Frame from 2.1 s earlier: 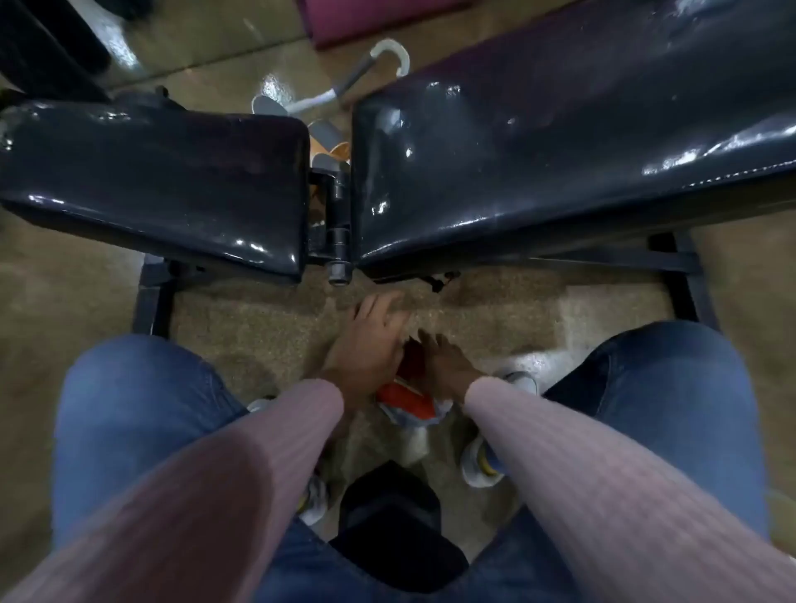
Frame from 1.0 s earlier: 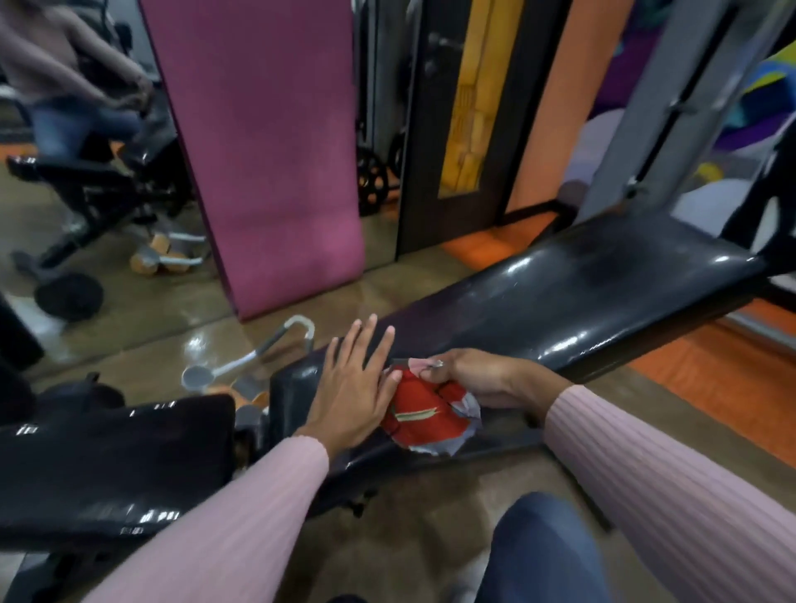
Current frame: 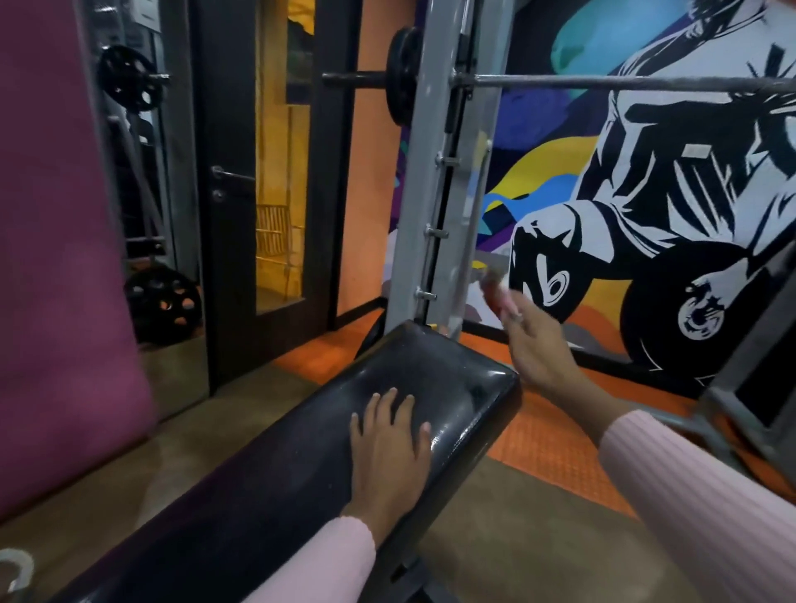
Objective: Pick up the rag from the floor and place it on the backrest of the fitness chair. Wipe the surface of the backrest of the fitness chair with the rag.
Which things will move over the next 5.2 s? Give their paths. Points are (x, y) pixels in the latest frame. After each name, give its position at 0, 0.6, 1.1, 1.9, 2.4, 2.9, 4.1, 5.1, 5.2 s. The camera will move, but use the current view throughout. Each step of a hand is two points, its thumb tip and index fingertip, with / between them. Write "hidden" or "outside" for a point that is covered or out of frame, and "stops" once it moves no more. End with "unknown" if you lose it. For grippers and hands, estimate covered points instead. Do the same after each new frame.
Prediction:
navy and red rag: (496, 296) (466, 387) (473, 376) (471, 404) (469, 398) (465, 389) (447, 368) (424, 365) (434, 370)
left hand: (424, 423)/(411, 390) (421, 438)/(418, 417) (416, 437)/(415, 415) stops
right hand: (502, 302)/(485, 299) (437, 392)/(438, 363) (446, 375)/(444, 352) (457, 415)/(448, 383) (452, 404)/(445, 374) (441, 391)/(435, 365) (423, 370)/(419, 348) (404, 369)/(395, 348) (418, 371)/(405, 351)

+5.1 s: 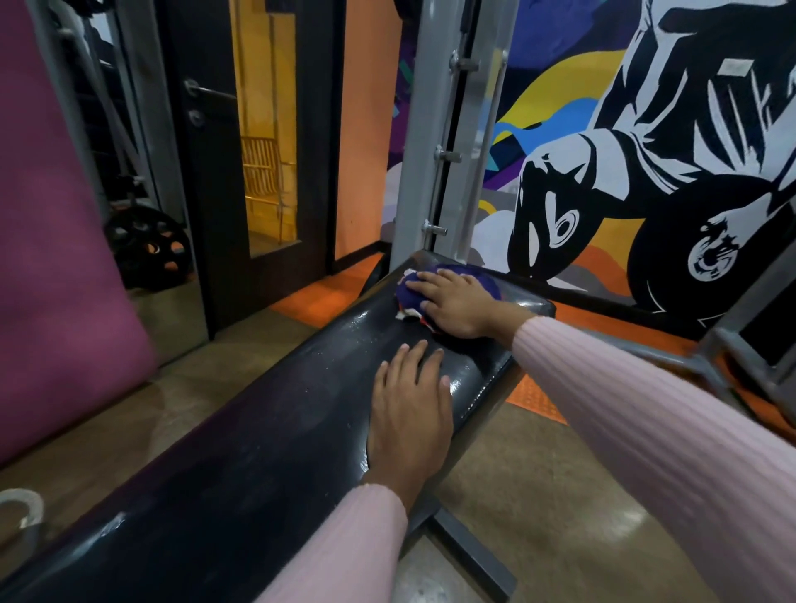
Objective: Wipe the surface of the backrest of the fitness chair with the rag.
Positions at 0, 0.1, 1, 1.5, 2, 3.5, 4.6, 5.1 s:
navy and red rag: (446, 295) (459, 301) (430, 284) (431, 296) (429, 284) (434, 280) (388, 310) (391, 325)
left hand: (441, 374)/(435, 352) (442, 374)/(437, 352) (439, 374)/(434, 349) (440, 375)/(435, 350) (439, 374)/(437, 351) (437, 375)/(435, 351) (438, 377)/(434, 353) (430, 424)/(433, 417)
right hand: (423, 301)/(411, 279) (438, 302)/(422, 282) (406, 292)/(394, 273) (407, 301)/(394, 280) (408, 288)/(397, 269) (419, 282)/(407, 265) (360, 317)/(345, 301) (363, 334)/(343, 313)

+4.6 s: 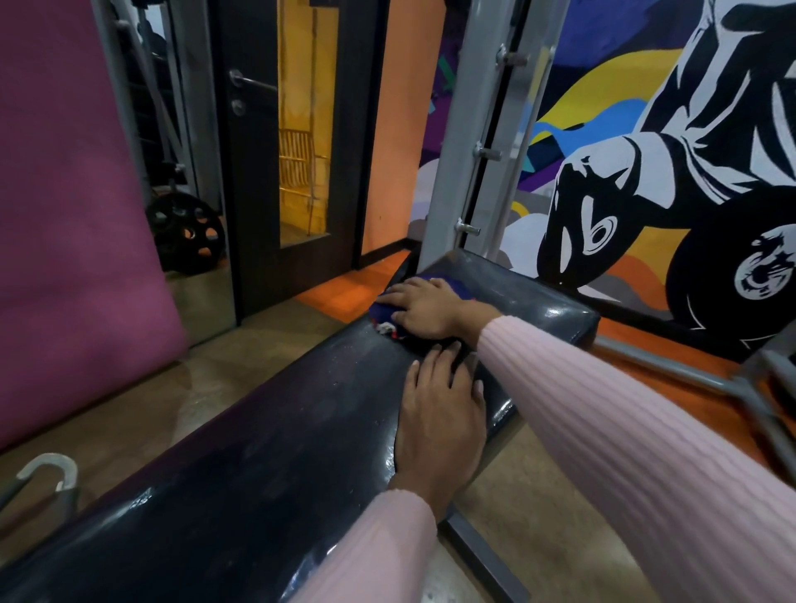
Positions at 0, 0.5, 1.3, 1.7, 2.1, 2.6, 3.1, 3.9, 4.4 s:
navy and red rag: (420, 308) (423, 323) (439, 333) (416, 345) (406, 352) (454, 344) (469, 349) (476, 381) (490, 388)
left hand: (472, 381)/(468, 355) (462, 429)/(464, 422) (401, 491)/(412, 441) stops
right hand: (392, 313)/(377, 296) (394, 331)/(375, 308) (410, 339)/(393, 314) (386, 352)/(369, 327) (377, 359)/(357, 334) (427, 354)/(406, 327) (438, 357)/(419, 327) (451, 390)/(426, 356) (468, 399)/(441, 362)

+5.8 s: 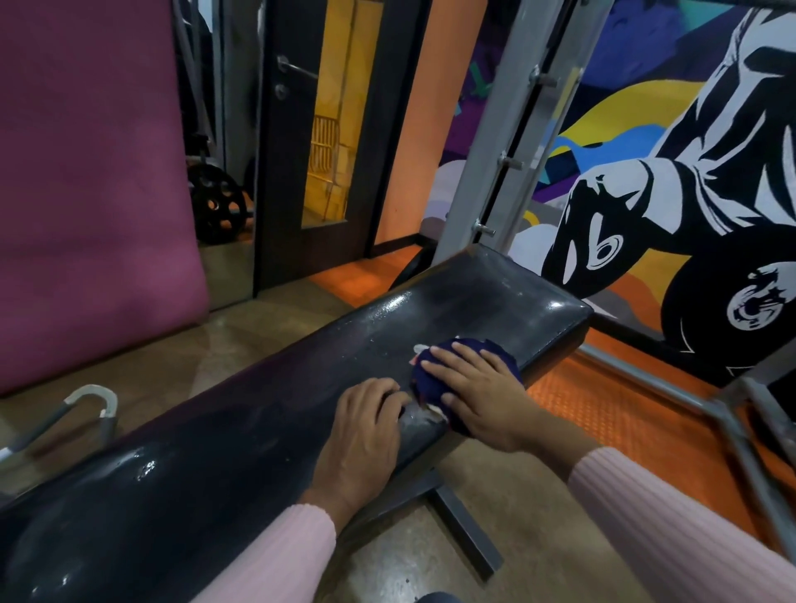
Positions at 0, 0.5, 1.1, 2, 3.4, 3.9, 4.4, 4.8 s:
navy and red rag: (464, 378) (452, 368) (434, 341) (439, 356) (425, 352) (413, 353) (394, 344) (409, 342)
left hand: (393, 417)/(403, 401) (387, 418)/(396, 395) (368, 423)/(357, 388) (316, 457)/(314, 417) (313, 456)/(308, 415) stops
right hand: (445, 391)/(425, 357) (427, 377)/(408, 346) (403, 348)/(392, 321) (408, 362)/(399, 332) (394, 356)/(386, 329) (381, 361)/(372, 333) (362, 351)/(356, 325) (381, 344)/(372, 319)

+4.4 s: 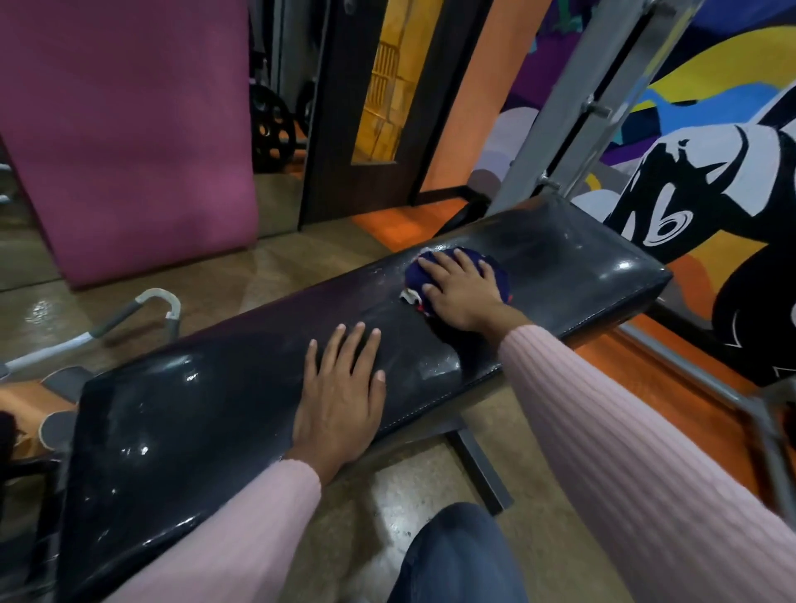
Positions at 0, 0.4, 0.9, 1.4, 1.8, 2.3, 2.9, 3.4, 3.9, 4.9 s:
navy and red rag: (456, 281) (472, 281) (459, 273) (462, 261) (457, 274) (439, 272) (404, 289) (401, 315) (411, 329) (440, 357)
right hand: (424, 283)/(419, 258) (444, 279)/(436, 254) (431, 273)/(423, 251) (431, 261)/(425, 241) (430, 275)/(418, 252) (409, 274)/(400, 252) (370, 294)/(360, 269) (372, 320)/(357, 293) (382, 334)/(366, 305) (416, 372)/(394, 336)

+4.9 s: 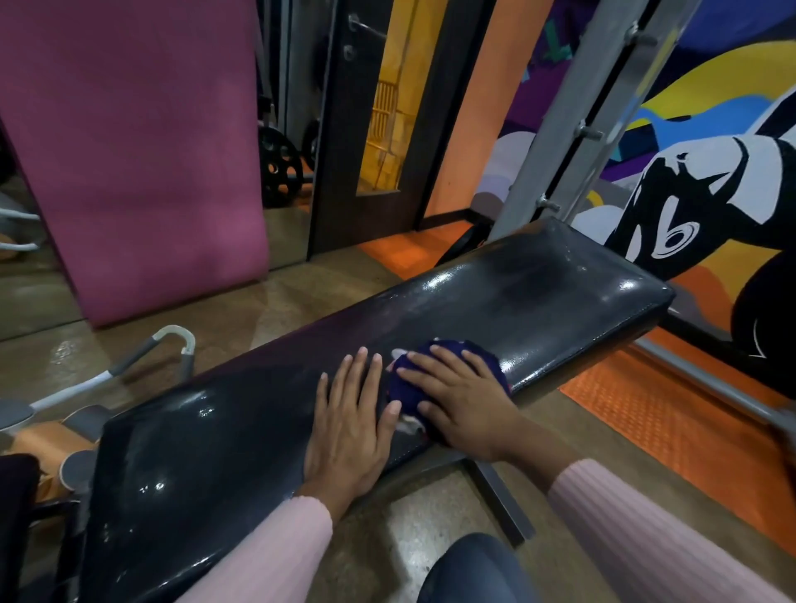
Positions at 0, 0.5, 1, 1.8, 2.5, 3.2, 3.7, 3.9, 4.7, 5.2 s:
navy and red rag: (446, 385) (462, 389) (463, 388) (400, 418) (421, 401) (390, 411) (380, 419) (411, 411) (365, 388) (365, 394)
left hand: (392, 395)/(374, 357) (388, 396)/(376, 360) (386, 416)/(374, 377) (338, 433)/(331, 395) (342, 432)/(333, 392) (342, 433)/(334, 395) (341, 432)/(332, 394) (342, 432)/(332, 393) (384, 391)/(363, 354) (387, 401)/(364, 363)
right hand: (423, 402)/(401, 366) (440, 406)/(419, 368) (441, 405)/(420, 366) (375, 440)/(358, 402) (398, 418)/(378, 378) (360, 431)/(343, 391) (346, 443)/(327, 402) (386, 431)/(363, 391) (460, 341)/(447, 310) (420, 368)/(406, 330)

